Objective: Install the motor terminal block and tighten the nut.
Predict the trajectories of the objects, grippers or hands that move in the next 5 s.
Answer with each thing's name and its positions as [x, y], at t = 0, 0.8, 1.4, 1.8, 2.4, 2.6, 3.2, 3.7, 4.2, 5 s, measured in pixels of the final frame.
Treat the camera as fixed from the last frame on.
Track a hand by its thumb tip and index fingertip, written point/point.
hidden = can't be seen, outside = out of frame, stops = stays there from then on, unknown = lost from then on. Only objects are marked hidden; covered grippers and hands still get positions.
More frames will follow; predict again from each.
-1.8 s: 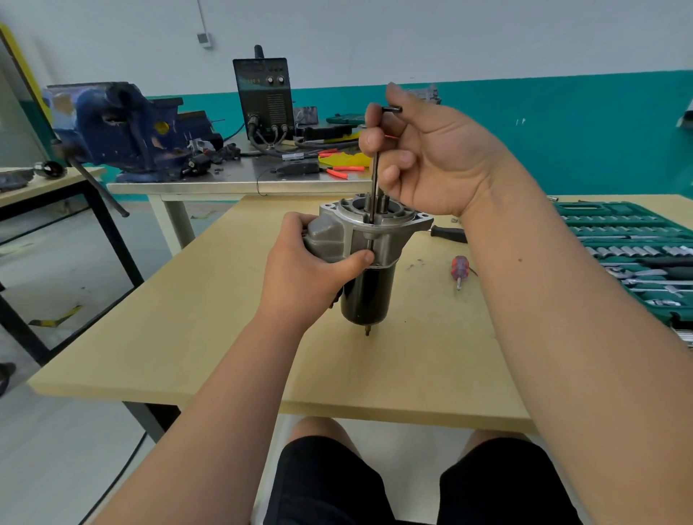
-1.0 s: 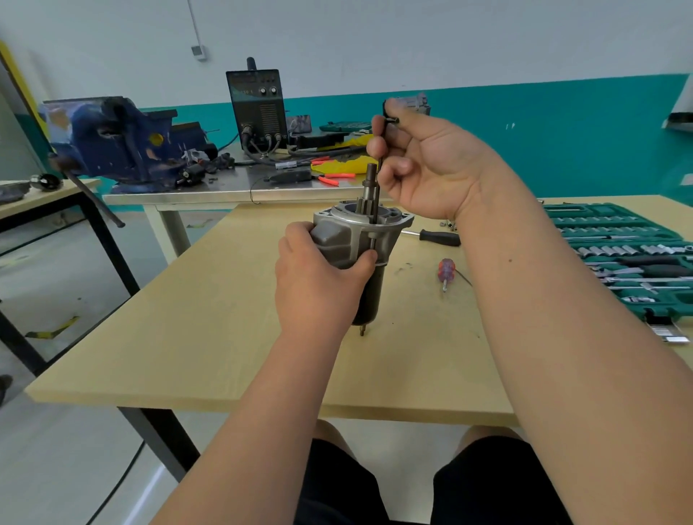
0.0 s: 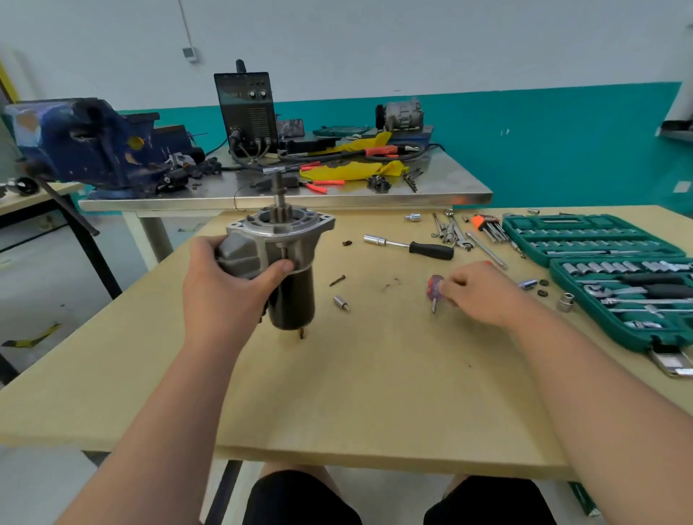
starter motor: [284, 260] [276, 261] [318, 260] [323, 265] [311, 265] [296, 258] [305, 261] [303, 262] [300, 263] [295, 266]
silver hex key: [458, 302] [458, 302] [458, 302] [458, 302] [458, 302] [458, 302] [456, 294] [479, 294] [353, 173] [257, 197]
small dark screw: [337, 280] [342, 212] [312, 252] [309, 254] [298, 260] hidden hidden hidden hidden hidden
left hand: [293, 262]/[237, 242] [284, 277]/[245, 233] [346, 293]/[305, 255] [355, 291]/[313, 251] [352, 283]/[309, 250] [335, 288]/[294, 255] [326, 274]/[283, 237] [324, 275]/[278, 238] [318, 276]/[274, 240] [317, 282]/[273, 239]
right hand: [436, 284]/[447, 306] [361, 219]/[349, 227] [329, 240]/[316, 254] [327, 239]/[314, 253] [307, 238]/[305, 241] [296, 258]/[290, 262] [469, 293]/[474, 293] [475, 280]/[483, 291] [349, 191]/[337, 192] [276, 170]/[259, 174]

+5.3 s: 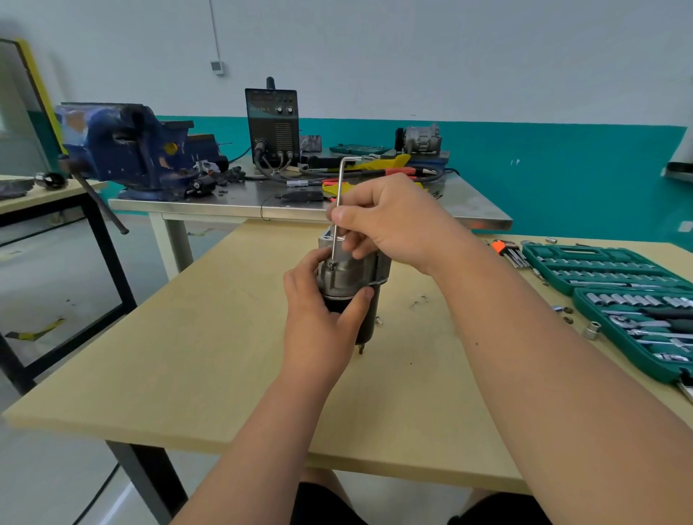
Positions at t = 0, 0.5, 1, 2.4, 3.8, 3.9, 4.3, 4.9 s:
starter motor: [353, 277] [358, 290] [365, 274] [371, 279] [371, 276] [371, 276] [370, 274] [353, 275]
silver hex key: [337, 211] [339, 207] [353, 208] [354, 197] [364, 195] [367, 192] [362, 193] [360, 194]
left hand: [371, 292]/[338, 251] [352, 264]/[329, 252] [340, 253]/[347, 252] [344, 248]/[355, 244] [348, 247]/[355, 248] [356, 244]/[359, 241] [353, 244]/[358, 245] [370, 257]/[365, 250]
right hand: [330, 210]/[326, 221] [313, 218]/[339, 233] [350, 164]/[333, 182] [344, 198]/[341, 203] [354, 192]/[346, 201] [348, 191]/[358, 207] [351, 191]/[347, 204] [345, 197]/[353, 215]

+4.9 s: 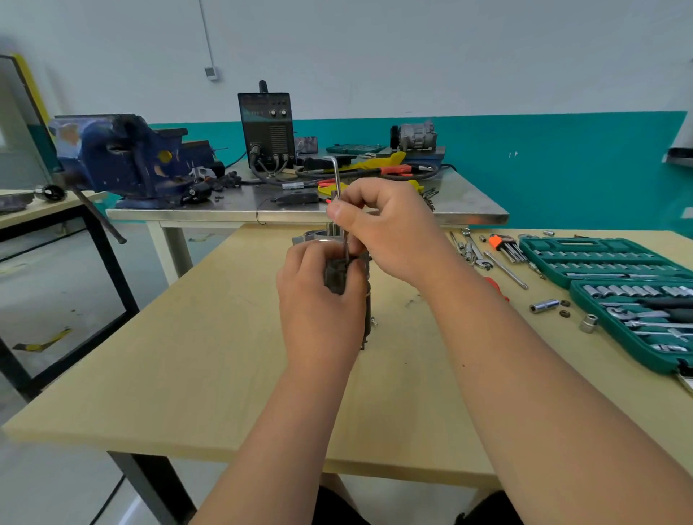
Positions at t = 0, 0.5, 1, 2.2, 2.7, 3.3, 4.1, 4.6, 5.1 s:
starter motor: [340, 278] [362, 288] [366, 293] [367, 295] [371, 296] [367, 291] stops
silver hex key: [339, 198] [346, 200] [360, 203] [357, 199] [351, 201] [351, 193] [361, 191] [369, 194] [350, 196]
left hand: [357, 259]/[351, 253] [347, 251]/[353, 257] [366, 249]/[354, 251] [356, 247]/[355, 251] [361, 255]/[361, 261] [351, 246]/[354, 245] [363, 242]/[359, 246] stops
right hand: [328, 201]/[336, 218] [324, 209]/[335, 222] [335, 208]/[363, 226] [336, 209]/[355, 220] [321, 205]/[335, 225] [339, 199]/[346, 212] [343, 193]/[365, 213] [346, 200]/[346, 210] [352, 205]/[341, 215]

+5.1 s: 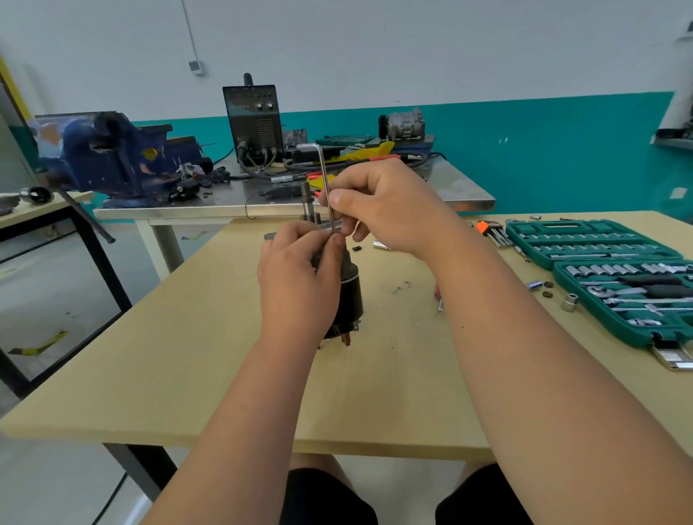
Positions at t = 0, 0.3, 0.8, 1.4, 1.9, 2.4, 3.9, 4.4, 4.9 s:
starter motor: [346, 279] [345, 279] [340, 280] [343, 281] [335, 283] [333, 287] [325, 278] stops
silver hex key: [326, 184] [334, 180] [335, 183] [337, 186] [330, 190] [344, 197] [328, 188] [326, 185] [322, 181]
left hand: [337, 231]/[339, 231] [342, 227]/[339, 237] [328, 224]/[340, 234] [336, 227]/[350, 244] [341, 231]/[351, 247] [335, 232]/[349, 241] [333, 222]/[339, 233] [333, 219]/[334, 229] [327, 218]/[340, 226]
right hand: [329, 193]/[318, 203] [317, 188]/[331, 204] [324, 189]/[331, 201] [317, 199]/[343, 213] [325, 187]/[321, 197] [327, 198]/[343, 214] [314, 168]/[326, 191] [309, 167]/[326, 180] [316, 176]/[315, 189]

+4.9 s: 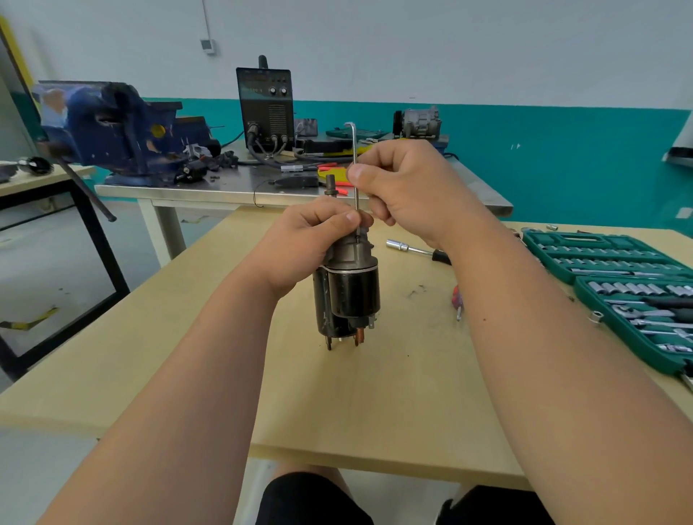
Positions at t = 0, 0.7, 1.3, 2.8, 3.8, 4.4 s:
starter motor: [348, 276] [354, 287] [358, 289] [359, 293] [363, 304] [359, 290]
silver hex key: [355, 173] [384, 219] [380, 213] [374, 222] [362, 236] [427, 213]
left hand: [356, 214]/[369, 224] [333, 225]/[363, 201] [339, 230]/[371, 205] [341, 238]/[374, 214] [351, 239]/[383, 212] [382, 235]/[362, 201]
right hand: [348, 167]/[347, 181] [354, 237]/[383, 257] [368, 239]/[382, 256] [372, 241]/[396, 244] [380, 246]/[382, 231] [401, 191]/[388, 210]

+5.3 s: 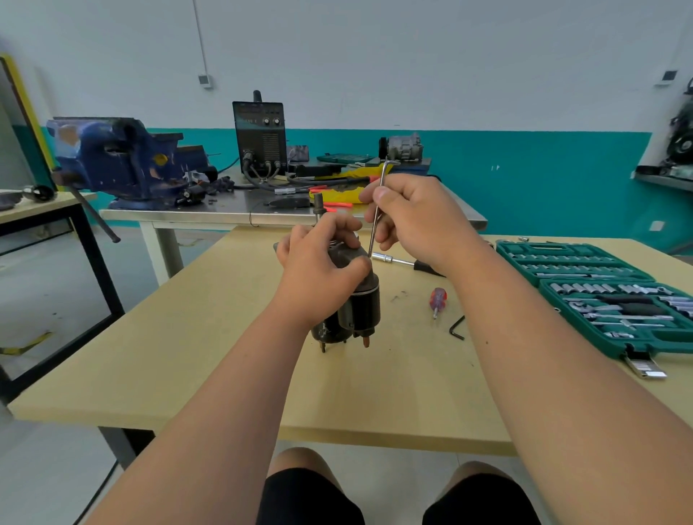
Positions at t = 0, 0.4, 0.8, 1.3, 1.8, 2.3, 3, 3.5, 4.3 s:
silver hex key: [377, 209] [372, 211] [366, 206] [355, 207] [356, 168] [352, 226] [352, 214] [351, 212] [351, 221]
left hand: [365, 258]/[367, 228] [366, 259]/[367, 229] [371, 249]/[363, 229] [365, 247]/[367, 255] [364, 252]/[367, 258] [363, 241]/[361, 253] [359, 246]/[354, 254] [368, 237]/[355, 252] [363, 235]/[361, 250]
right hand: [379, 188]/[359, 202] [374, 193]/[356, 209] [361, 195]/[352, 169] [352, 158]/[333, 149] [344, 165]/[327, 161] [341, 156]/[329, 166] [333, 154]/[320, 155] [339, 165]/[337, 177] [336, 156]/[337, 162]

